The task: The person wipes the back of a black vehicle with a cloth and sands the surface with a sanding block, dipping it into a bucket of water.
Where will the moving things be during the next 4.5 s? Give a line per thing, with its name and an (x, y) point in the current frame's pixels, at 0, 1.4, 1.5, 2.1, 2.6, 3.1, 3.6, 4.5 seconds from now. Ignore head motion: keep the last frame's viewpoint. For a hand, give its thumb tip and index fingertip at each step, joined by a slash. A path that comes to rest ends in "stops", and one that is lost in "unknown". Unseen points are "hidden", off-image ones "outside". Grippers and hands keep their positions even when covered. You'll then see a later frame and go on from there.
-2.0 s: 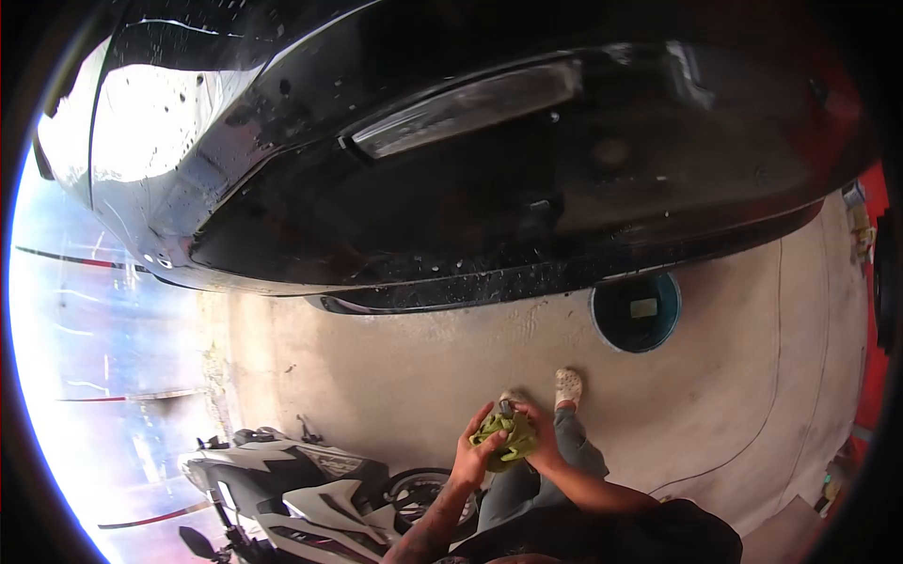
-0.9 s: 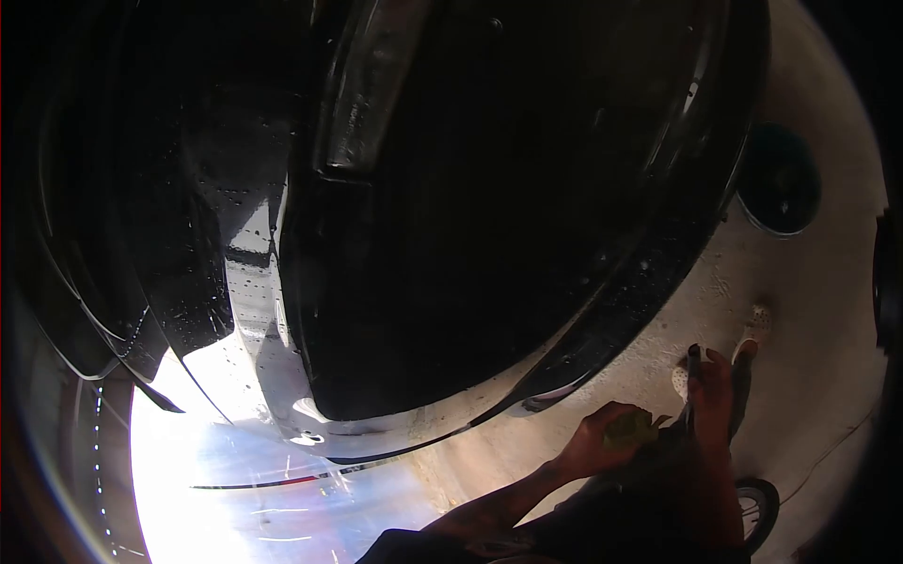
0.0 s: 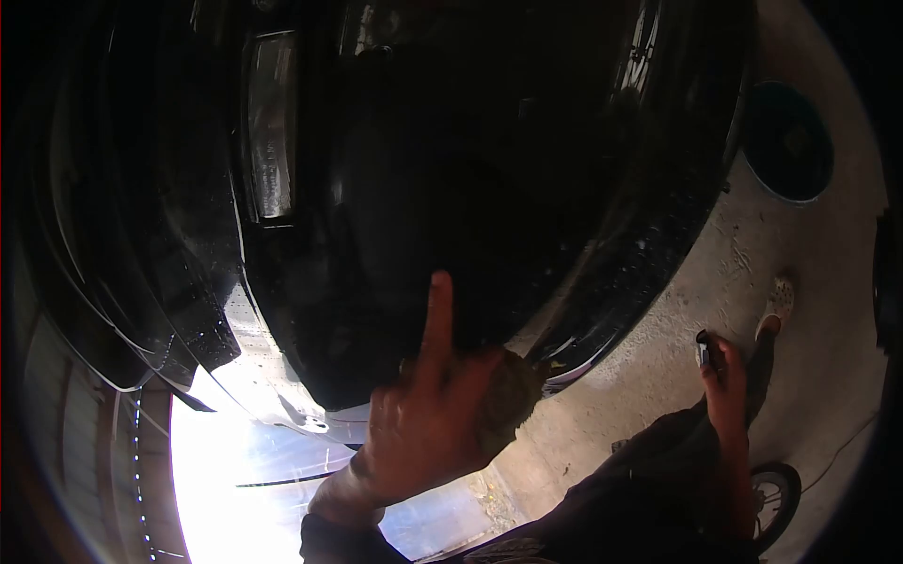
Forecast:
green cloth: (508, 395) (491, 373) (490, 372) (445, 301) (428, 356) (425, 401) (383, 397) (421, 377)
black sanding block: (705, 355) (698, 330) (699, 332) (711, 340) (725, 339) (726, 347) (702, 359) (521, 319)
left hand: (492, 406)/(489, 361) (469, 406)/(463, 338) (470, 405)/(461, 337) (417, 346)/(402, 272) (408, 397)/(392, 333) (409, 435)/(392, 372) (416, 427)/(425, 401) (415, 388)/(420, 377)
right hand: (707, 370)/(713, 341) (699, 350)/(702, 317) (700, 351)/(705, 318) (713, 356)/(716, 327) (726, 353)/(729, 324) (725, 357)/(731, 327) (703, 375)/(709, 343) (521, 322)/(509, 284)

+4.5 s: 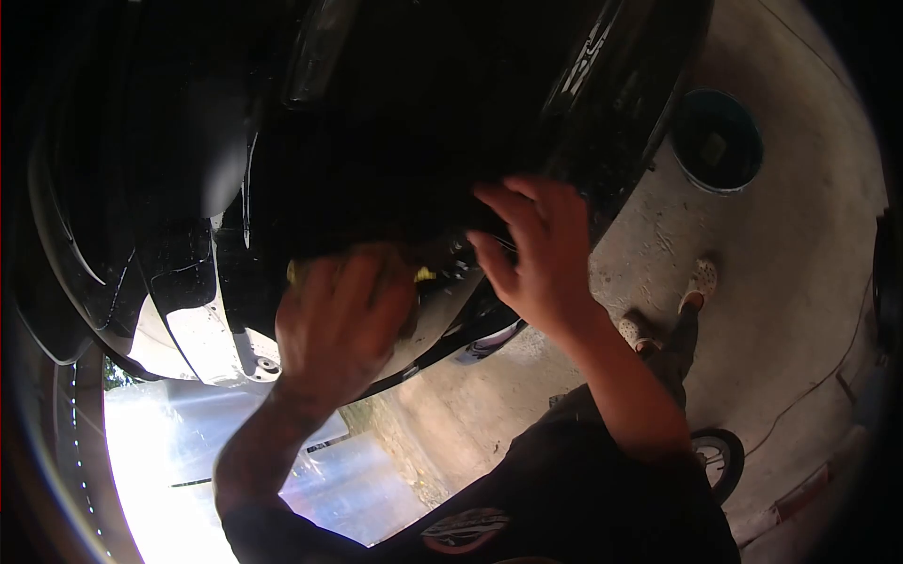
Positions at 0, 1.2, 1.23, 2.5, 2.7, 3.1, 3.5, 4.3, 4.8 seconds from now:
green cloth: (395, 282) (290, 380) stops
black sanding block: (487, 226) (405, 145) (408, 147) (423, 183) (410, 148) (415, 161) (418, 172) (422, 175) (404, 150)
left hand: (387, 295)/(395, 280) (307, 369)/(280, 363) stops
right hand: (483, 234)/(482, 190) (418, 187)/(400, 150) (419, 191)/(401, 153) (418, 211)/(416, 167) (411, 191)/(412, 145) (416, 196)/(409, 157) (419, 206)/(406, 170) (416, 208)/(415, 167) (409, 191)/(407, 149)

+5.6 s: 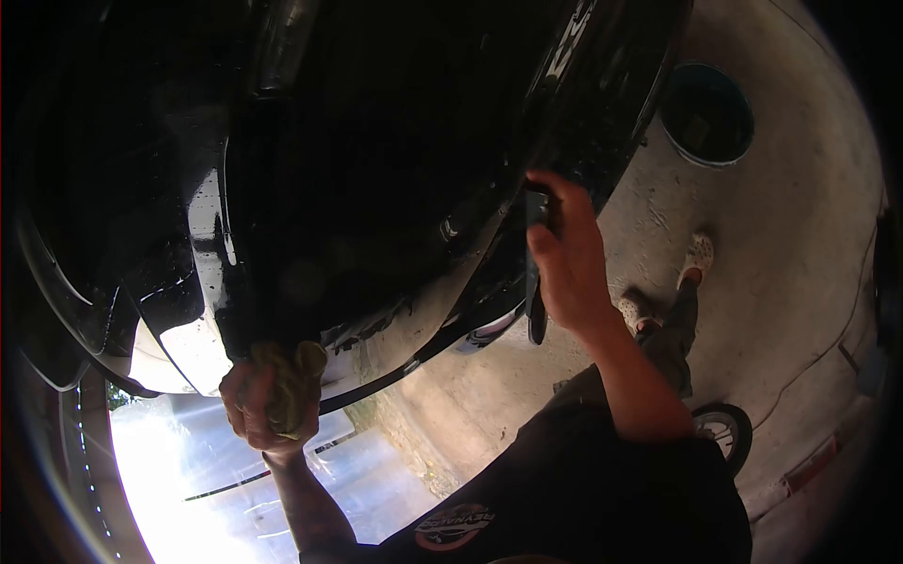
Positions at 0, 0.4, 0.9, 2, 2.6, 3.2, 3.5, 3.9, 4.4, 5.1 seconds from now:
green cloth: (288, 384) (283, 344) (525, 355) (395, 340) (362, 39) (235, 392) stops
black sanding block: (536, 261) (561, 286) (557, 303) (581, 300) (599, 294) (333, 221) (321, 217) (320, 203) (323, 174) (339, 83)
left hand: (301, 390)/(262, 366) (307, 338)/(292, 313) (546, 382)/(518, 284) (441, 338)/(441, 293) (434, 101)/(450, 89) (249, 384)/(230, 379) (250, 378)/(232, 380) (251, 379)/(230, 382) (252, 382)/(227, 383) (254, 385)/(222, 382)
right hand: (525, 228)/(531, 181) (566, 243)/(566, 206) (550, 332)/(546, 274) (567, 330)/(573, 278) (582, 306)/(601, 254) (353, 247)/(324, 218) (340, 241)/(315, 213) (342, 237)/(317, 207) (340, 218)/(324, 179) (367, 132)/(344, 95)

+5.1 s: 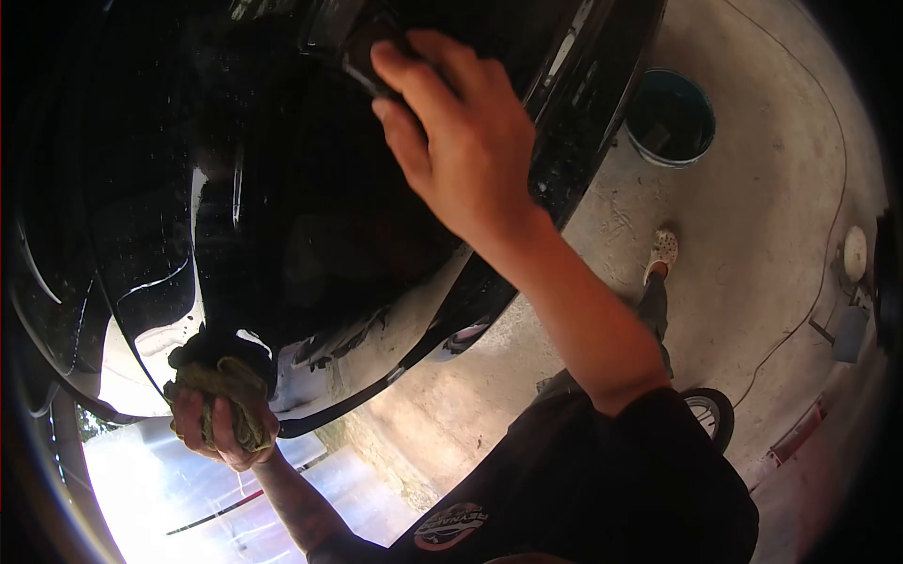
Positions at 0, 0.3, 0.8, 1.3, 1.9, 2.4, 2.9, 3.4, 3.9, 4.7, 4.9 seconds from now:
black sanding block: (372, 56) (387, 27) (363, 120) (363, 67) (338, 165) (334, 123) (348, 187) (326, 168) (333, 190) (340, 123) (338, 162)
left hand: (246, 397)/(210, 395) (251, 401)/(214, 397) (247, 400)/(210, 397) (252, 400)/(211, 396) (258, 406)/(210, 394) (259, 411)/(210, 396) (244, 398)/(209, 397) stops
right hand: (390, 110)/(380, 66) (408, 66)/(404, 18) (387, 151)/(370, 113) (388, 120)/(371, 84) (364, 193)/(339, 168) (361, 174)/(339, 138) (371, 219)/(346, 193) (356, 218)/(329, 191) (358, 227)/(333, 202) (353, 175)/(348, 131) (357, 194)/(347, 149)

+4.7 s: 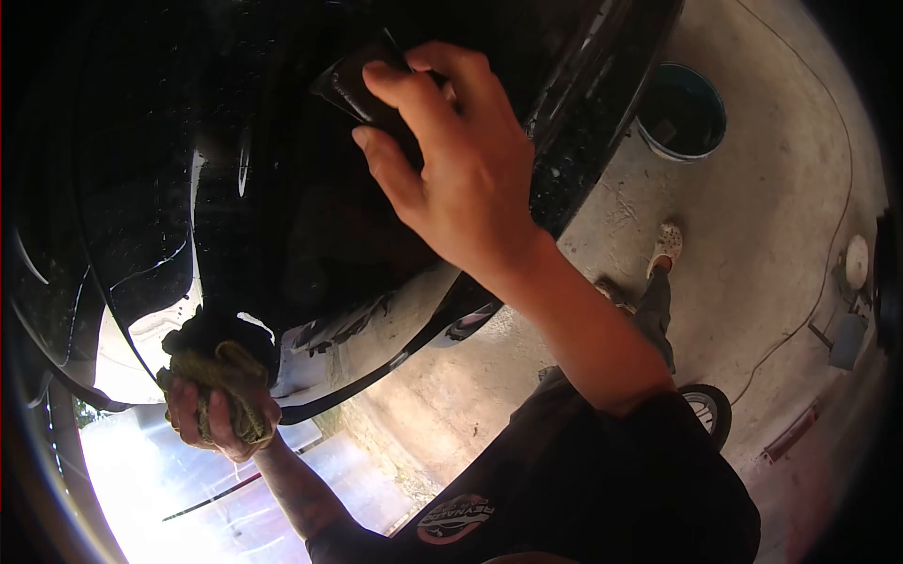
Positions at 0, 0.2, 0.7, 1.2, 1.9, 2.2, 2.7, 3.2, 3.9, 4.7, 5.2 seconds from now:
black sanding block: (364, 87) (358, 131) (375, 59) (397, 66) (424, 2) (428, 2) (398, 82) outside (389, 91) (377, 67) (365, 148)
left hand: (242, 385)/(206, 388) (243, 384)/(207, 387) (267, 405)/(206, 384) (249, 386)/(207, 386) (254, 390)/(207, 385) (252, 388)/(208, 385) (246, 386)/(209, 386) (242, 384)/(208, 388) (251, 387)/(210, 388) stops
right hand: (375, 145)/(375, 95) (377, 166)/(372, 115) (391, 122)/(386, 75) (416, 108)/(410, 63) (437, 44)/outside (432, 58)/(438, 7) (413, 126)/(410, 82) (431, 54)/(432, 8) (405, 133)/(400, 91) (391, 133)/(381, 88) (382, 184)/(369, 153)

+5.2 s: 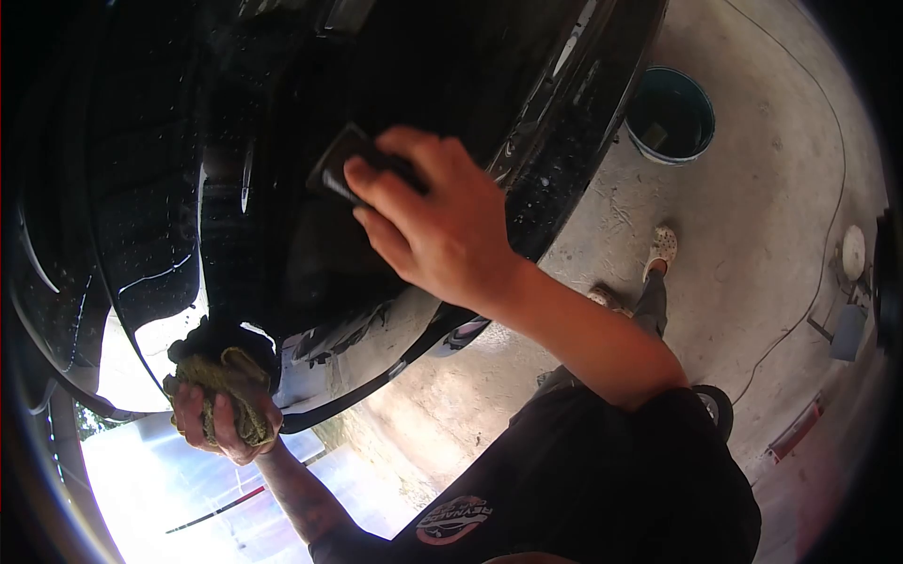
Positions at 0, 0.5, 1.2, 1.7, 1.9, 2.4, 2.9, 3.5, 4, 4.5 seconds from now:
black sanding block: (354, 165) (340, 155) (340, 178) (339, 173) (336, 163) (340, 165) (345, 184) (351, 122) (354, 115) (372, 93)
right hand: (372, 198)/(357, 169) (365, 205)/(341, 176) (363, 220)/(337, 192) (362, 212)/(337, 189) (360, 199)/(335, 177) (362, 213)/(332, 186) (365, 220)/(338, 194) (362, 169)/(347, 133) (367, 158)/(354, 123) (389, 129)/(373, 99)

